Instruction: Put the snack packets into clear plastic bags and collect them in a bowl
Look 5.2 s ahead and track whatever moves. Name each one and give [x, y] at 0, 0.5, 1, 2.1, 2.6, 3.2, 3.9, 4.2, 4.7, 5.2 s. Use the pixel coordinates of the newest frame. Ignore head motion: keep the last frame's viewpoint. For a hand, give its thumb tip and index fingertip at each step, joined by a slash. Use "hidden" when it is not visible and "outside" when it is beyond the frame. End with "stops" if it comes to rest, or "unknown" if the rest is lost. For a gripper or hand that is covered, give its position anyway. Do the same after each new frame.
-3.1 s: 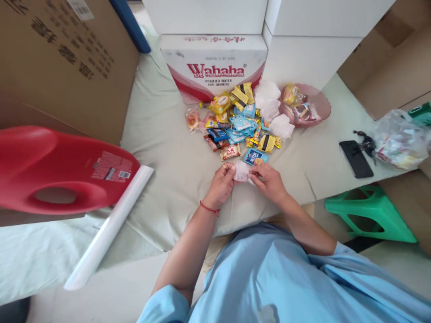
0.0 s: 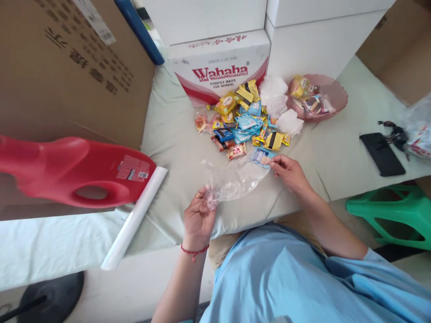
clear plastic bag: [236, 179] [231, 202] [234, 195] [231, 191] [231, 191] [231, 191] [231, 191] [231, 191] [224, 191] [223, 184]
light blue snack packet: hidden hidden hidden hidden hidden [235, 140] [228, 189] stops
left hand: [209, 203]/[206, 191] [220, 191]/[216, 192] [200, 209]/[187, 206] [214, 191]/[208, 175] [214, 191]/[208, 176] [219, 192]/[211, 178] [215, 193]/[210, 178] [214, 227]/[216, 205] [199, 192]/[202, 196] [182, 196]/[185, 184]
right hand: [270, 162]/[270, 163] [234, 186]/[225, 187] [275, 190]/[266, 192] [276, 126]/[273, 127] [259, 105]/[259, 99] [247, 134]/[247, 136] [234, 197]/[224, 184] [262, 226]/[251, 209] [260, 177]/[258, 181] [225, 160]/[220, 155]

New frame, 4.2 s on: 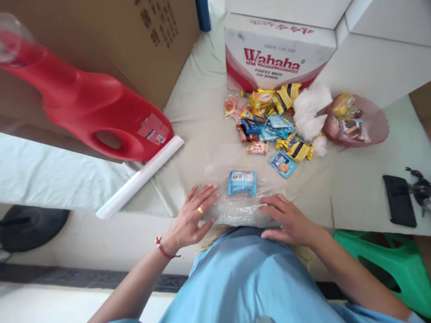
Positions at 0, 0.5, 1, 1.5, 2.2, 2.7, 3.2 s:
clear plastic bag: [242, 205] [239, 184] [238, 176] [245, 179] [237, 183] [255, 183] [253, 183]
left hand: [213, 214]/[221, 194] [210, 176]/[210, 181] [195, 174]/[202, 164] [233, 189]/[242, 179] [196, 172]/[197, 167] [237, 187]/[241, 183] [241, 196]/[247, 180]
right hand: [262, 229]/[255, 209] [274, 182]/[270, 185] [244, 153]/[239, 147] [239, 153]/[237, 152] [236, 193]/[225, 188] [240, 203]/[232, 200] [268, 182]/[269, 182]

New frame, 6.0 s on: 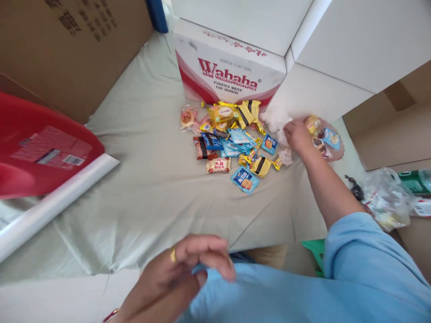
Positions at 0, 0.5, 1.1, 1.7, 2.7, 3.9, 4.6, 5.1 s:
clear plastic bag: [286, 156] [286, 163] [287, 132] [237, 212] [224, 211] [227, 229] [228, 237] [223, 218]
right hand: [286, 131]/[281, 131] [288, 164]/[281, 158] [296, 121]/[294, 121] [258, 204]/[254, 202] [244, 223]/[236, 224] [238, 209]/[228, 210] [237, 210]/[230, 211] [243, 218]/[235, 221]

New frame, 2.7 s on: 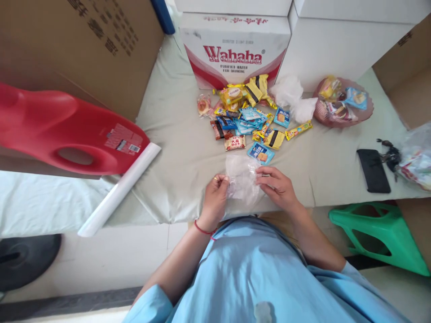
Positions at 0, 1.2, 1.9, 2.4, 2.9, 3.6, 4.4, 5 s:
clear plastic bag: [242, 177] [245, 188] [247, 196] [241, 181] [236, 182] [233, 173] [230, 176] [239, 176]
left hand: [232, 177]/[229, 183] [238, 171]/[233, 177] [231, 170]/[235, 181] [229, 164]/[227, 171] [206, 162]/[201, 165] [195, 169]/[191, 171] [222, 177]/[215, 180] [203, 170]/[202, 177]
right hand: [260, 185]/[253, 186] [253, 173]/[245, 174] [254, 175]/[248, 177] [259, 179]/[251, 182] [264, 199]/[255, 200] [265, 173]/[266, 175] [253, 177]/[252, 181] [281, 151]/[282, 155]

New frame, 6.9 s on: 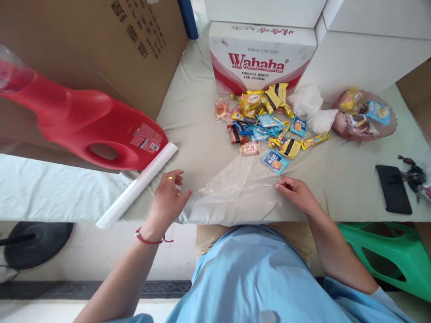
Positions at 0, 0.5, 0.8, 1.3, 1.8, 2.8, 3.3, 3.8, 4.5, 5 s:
clear plastic bag: [239, 187] [244, 191] [233, 186] [243, 188] [240, 196] [240, 196] [240, 196] [240, 196] [236, 176] [235, 175]
yellow snack packet: [251, 102] [251, 102] [251, 102] [251, 102] [251, 102] [245, 194] [244, 177] [239, 179] stops
left hand: [194, 189]/[188, 176] [232, 191]/[231, 191] [212, 163]/[207, 165] [222, 177]/[224, 168] [219, 179]/[218, 162] [220, 183]/[218, 167] [219, 183]/[218, 167] [206, 209]/[210, 189] [200, 166]/[200, 165] [233, 184]/[240, 175]
right hand: [274, 185]/[278, 191] [273, 187]/[277, 193] [274, 189]/[278, 195] [275, 193]/[280, 200] [277, 123]/[272, 115] [243, 189]/[235, 177] [248, 184]/[235, 171] [264, 224]/[255, 205] [269, 163]/[266, 165] [234, 153]/[231, 147]

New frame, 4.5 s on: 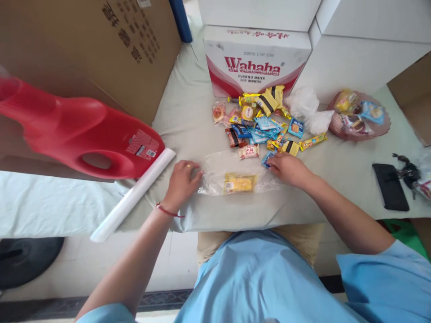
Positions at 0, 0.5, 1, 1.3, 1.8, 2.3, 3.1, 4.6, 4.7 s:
clear plastic bag: [236, 179] [235, 178] [235, 175] [236, 177] [237, 183] [235, 186] [245, 179] hidden hidden
left hand: [200, 171]/[199, 169] [234, 188]/[240, 178] [235, 187]/[240, 180] [235, 187]/[240, 180] [212, 194]/[219, 194] [217, 188]/[210, 190] [238, 193]/[244, 181] [207, 204]/[210, 201] [206, 204]/[210, 201]
right hand: [269, 165]/[266, 167] [234, 156]/[230, 150] [232, 156]/[229, 155] [235, 163]/[234, 159] [237, 192]/[233, 189] [233, 193]/[237, 193] [264, 181]/[260, 180] unknown

